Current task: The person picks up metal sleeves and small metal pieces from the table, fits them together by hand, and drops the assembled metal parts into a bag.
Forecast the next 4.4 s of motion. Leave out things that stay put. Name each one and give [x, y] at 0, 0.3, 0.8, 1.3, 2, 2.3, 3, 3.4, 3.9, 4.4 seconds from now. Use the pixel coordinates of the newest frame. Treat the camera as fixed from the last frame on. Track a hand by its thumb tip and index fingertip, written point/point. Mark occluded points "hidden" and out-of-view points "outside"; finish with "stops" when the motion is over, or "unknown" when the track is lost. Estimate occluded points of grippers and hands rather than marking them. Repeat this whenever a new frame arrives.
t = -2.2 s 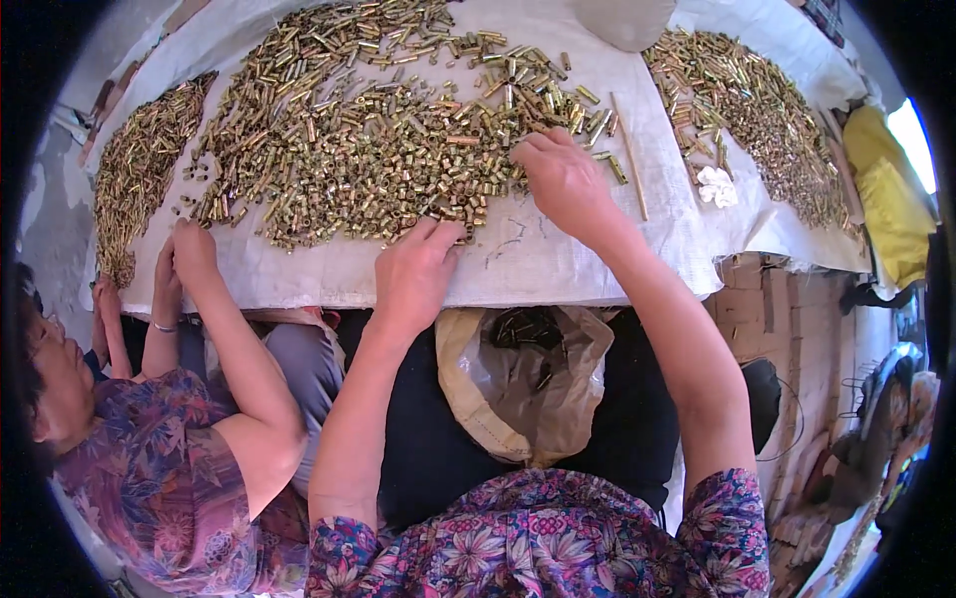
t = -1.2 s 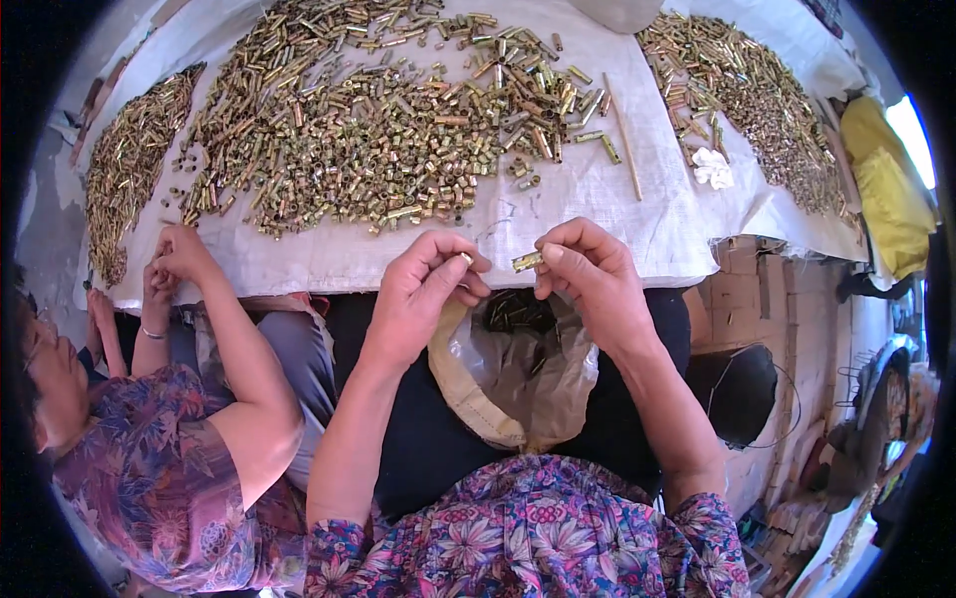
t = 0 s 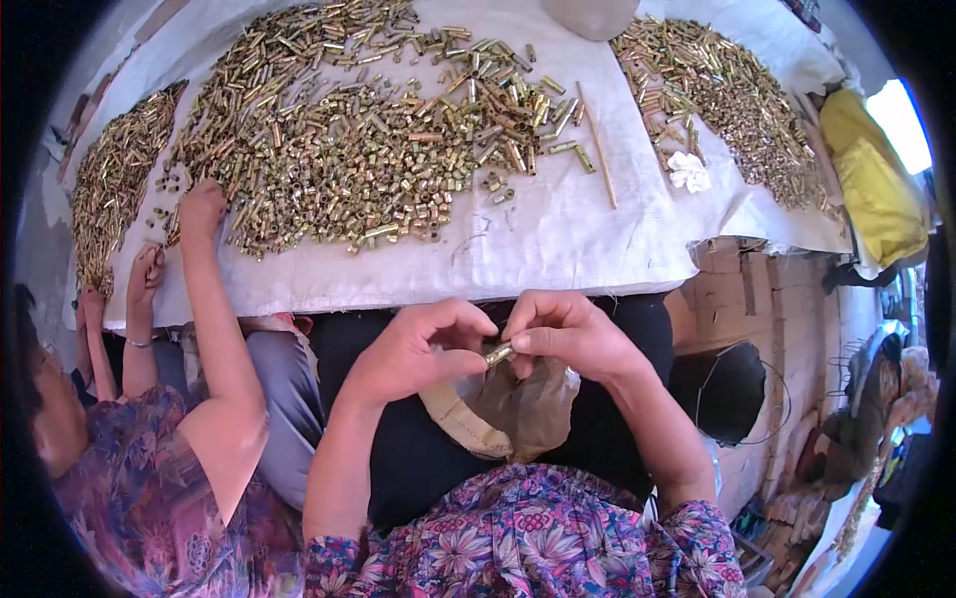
brass-colored metal sleeve: hidden hidden [546, 159] [515, 242] [482, 307] [502, 294] [485, 317] [487, 324] [495, 348] [494, 323]
small metal piece: hidden hidden hidden hidden [469, 297] [467, 300] [470, 323] [473, 327] [485, 353] hidden
left hand: [484, 358]/[483, 339] [389, 260]/[381, 244] [392, 255]/[382, 247] [400, 255]/[396, 251] [457, 297]/[458, 292] [458, 301]/[458, 290] [459, 322]/[458, 315] [465, 330]/[458, 326] [479, 359]/[479, 343] [482, 338]/[481, 325]
right hand: [520, 340]/[514, 343] [575, 190]/[575, 177] [564, 164]/[552, 148] [530, 232]/[524, 225] [494, 318]/[483, 299] [521, 279]/[521, 278] [514, 294]/[506, 307] [508, 308]/[508, 317] [513, 327]/[514, 331] [516, 308]/[518, 313]

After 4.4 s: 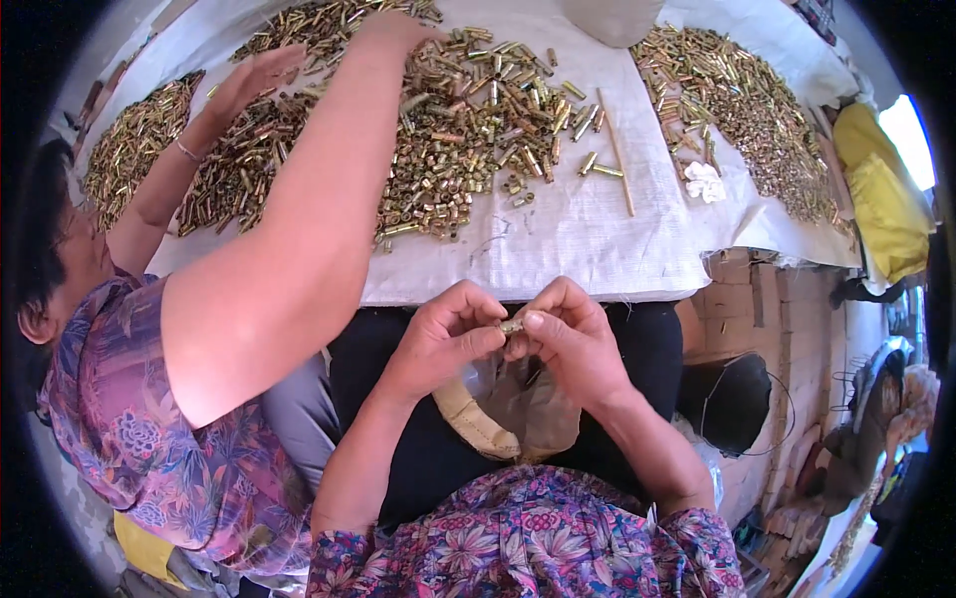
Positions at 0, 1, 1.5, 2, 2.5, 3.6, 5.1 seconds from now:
brass-colored metal sleeve: [587, 163] [549, 204] [525, 259] [491, 288] [509, 290] [504, 349] hidden
small metal piece: hidden hidden hidden [480, 283] [493, 296] [503, 355] hidden
brass-colored metal sleeve: [400, 229] [400, 229] [400, 229] [400, 229] [400, 229] [400, 229] [417, 251]
left hand: [500, 340]/[498, 327] [432, 247]/[430, 232] [432, 244]/[421, 235] [472, 287]/[473, 279] [480, 297]/[482, 290] [503, 365]/[504, 346] [393, 275]/[390, 263]
right hand: [534, 312]/[535, 317] [562, 217]/[557, 193] [541, 262]/[532, 256] [512, 293]/[501, 276] [535, 279]/[534, 280] [531, 328]/[528, 328] [446, 261]/[434, 235]

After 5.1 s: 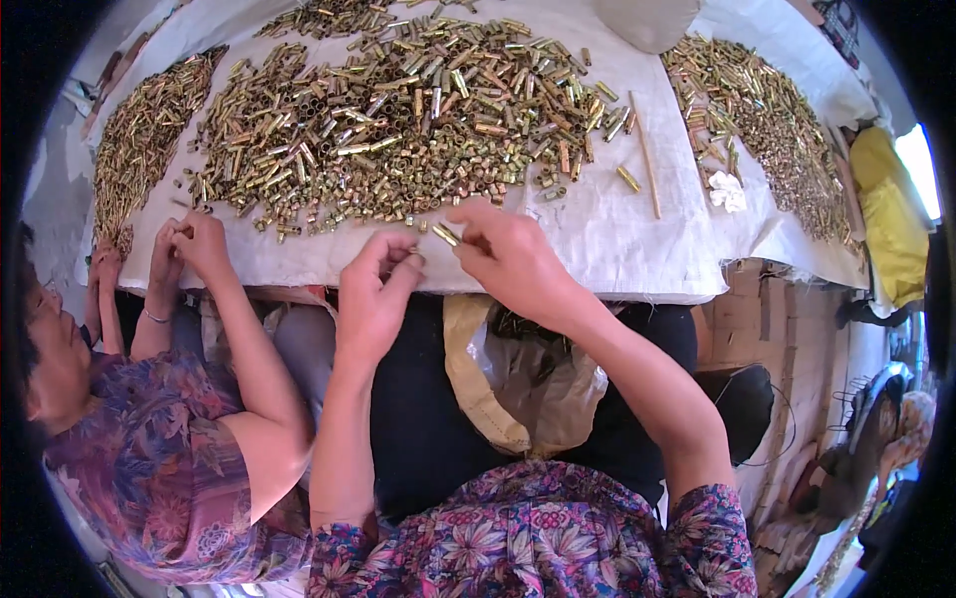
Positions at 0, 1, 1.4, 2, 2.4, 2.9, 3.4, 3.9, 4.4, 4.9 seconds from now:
brass-colored metal sleeve: [447, 235] [522, 305] [520, 316] [527, 369] hidden hidden hidden hidden hidden hidden
small metal piece: [414, 253] [504, 306] [504, 319] [516, 376] hidden hidden hidden hidden hidden hidden
brass-colored metal sleeve: [627, 178] [627, 178] [627, 178] [627, 178] [627, 178] [599, 185] [541, 275] [518, 289] [519, 295] [523, 341]
small metal piece: hidden hidden hidden hidden hidden hidden hidden [498, 289] [502, 296] [516, 347]
left hand: [418, 259]/[416, 247] [494, 310]/[497, 298] [501, 326]/[499, 311] [516, 394]/[504, 371] [458, 257]/[448, 241] [478, 230]/[468, 214] [479, 268]/[477, 265] [487, 291]/[494, 282] [494, 299]/[498, 291] [514, 355]/[518, 331]
right hand: [473, 248]/[462, 221] [536, 303]/[530, 304] [537, 311]/[528, 311] [539, 369]/[533, 373] [631, 198]/[634, 182] [609, 195]/[604, 174] [565, 260]/[565, 266] [545, 281]/[542, 280] [544, 294]/[543, 294] [541, 324]/[541, 334]

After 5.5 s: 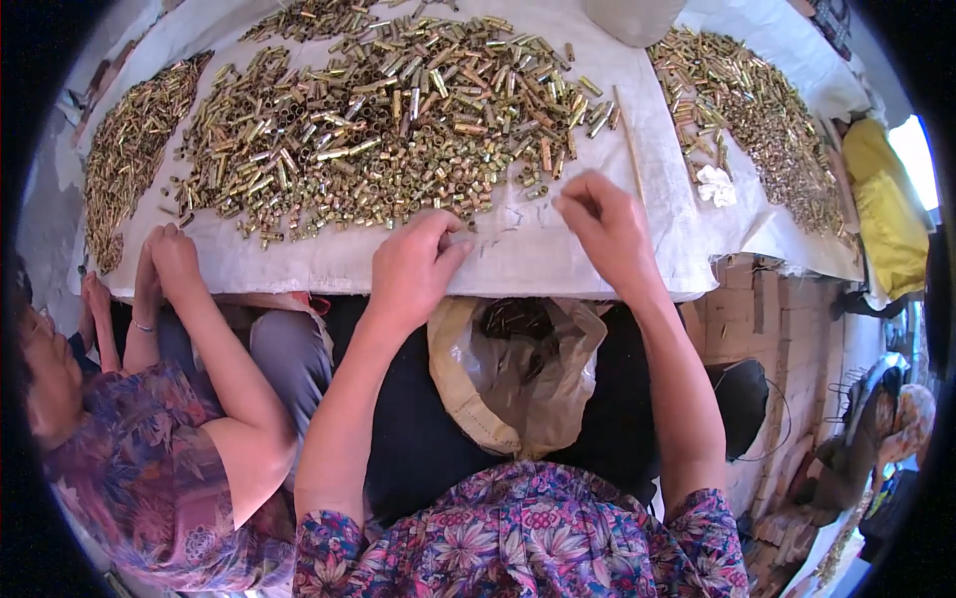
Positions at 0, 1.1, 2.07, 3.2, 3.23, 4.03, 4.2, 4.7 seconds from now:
brass-colored metal sleeve: hidden [518, 269] [514, 337] [520, 325] [520, 327] [519, 372] [523, 342] [523, 346]
small metal piece: hidden [489, 271] [501, 341] hidden hidden hidden hidden hidden
left hand: [468, 250]/[455, 234] [479, 271]/[492, 260] [499, 348]/[505, 332] [500, 309]/[492, 340] [500, 311]/[493, 341] [497, 362]/[504, 376] [507, 341]/[500, 354] [511, 350]/[489, 354]
right hand: [565, 206]/[572, 202] [543, 267]/[534, 267] [536, 322]/[529, 329] [545, 335]/[542, 322] [545, 336]/[542, 324] [538, 377]/[537, 359] [543, 353]/[542, 343] [544, 357]/[542, 349]

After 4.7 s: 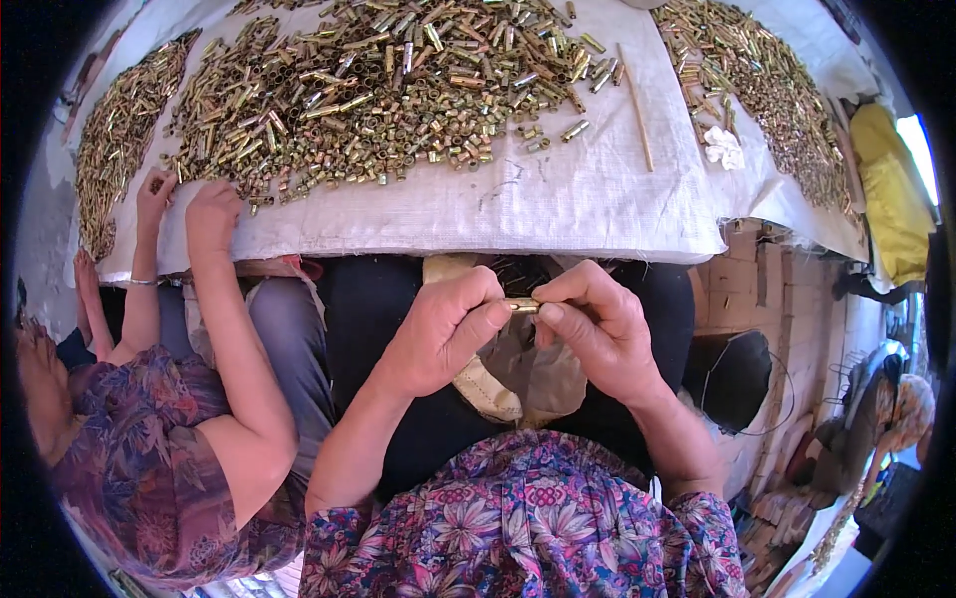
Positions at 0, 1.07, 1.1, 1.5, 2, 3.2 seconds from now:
brass-colored metal sleeve: [523, 305] [519, 321] [519, 322] [521, 311] [517, 330] [518, 322]
left hand: [510, 309]/[486, 314] [509, 314]/[494, 328] [506, 312]/[494, 327] [503, 304]/[489, 332] [509, 321]/[482, 335] [472, 270]/[454, 265]
right hand: [547, 316]/[544, 308] [543, 308]/[529, 337] [543, 308]/[529, 338] [543, 307]/[539, 327] [540, 307]/[541, 361] [555, 326]/[548, 314]

